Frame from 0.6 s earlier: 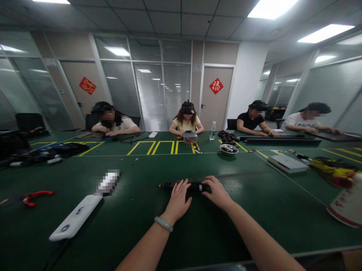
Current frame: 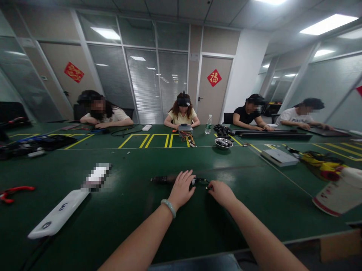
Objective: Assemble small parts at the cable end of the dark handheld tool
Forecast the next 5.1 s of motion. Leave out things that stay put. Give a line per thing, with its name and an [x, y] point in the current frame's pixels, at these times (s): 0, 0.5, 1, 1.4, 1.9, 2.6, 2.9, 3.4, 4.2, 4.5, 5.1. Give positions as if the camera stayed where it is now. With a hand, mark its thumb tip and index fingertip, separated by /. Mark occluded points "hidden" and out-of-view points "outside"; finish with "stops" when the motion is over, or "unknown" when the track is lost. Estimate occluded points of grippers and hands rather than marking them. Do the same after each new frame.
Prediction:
left hand: [194, 187]/[197, 176] [199, 181]/[202, 178] stops
right hand: [211, 191]/[209, 189] [210, 178]/[207, 178] [208, 181]/[204, 179] [207, 183]/[205, 181] [207, 182]/[205, 183] stops

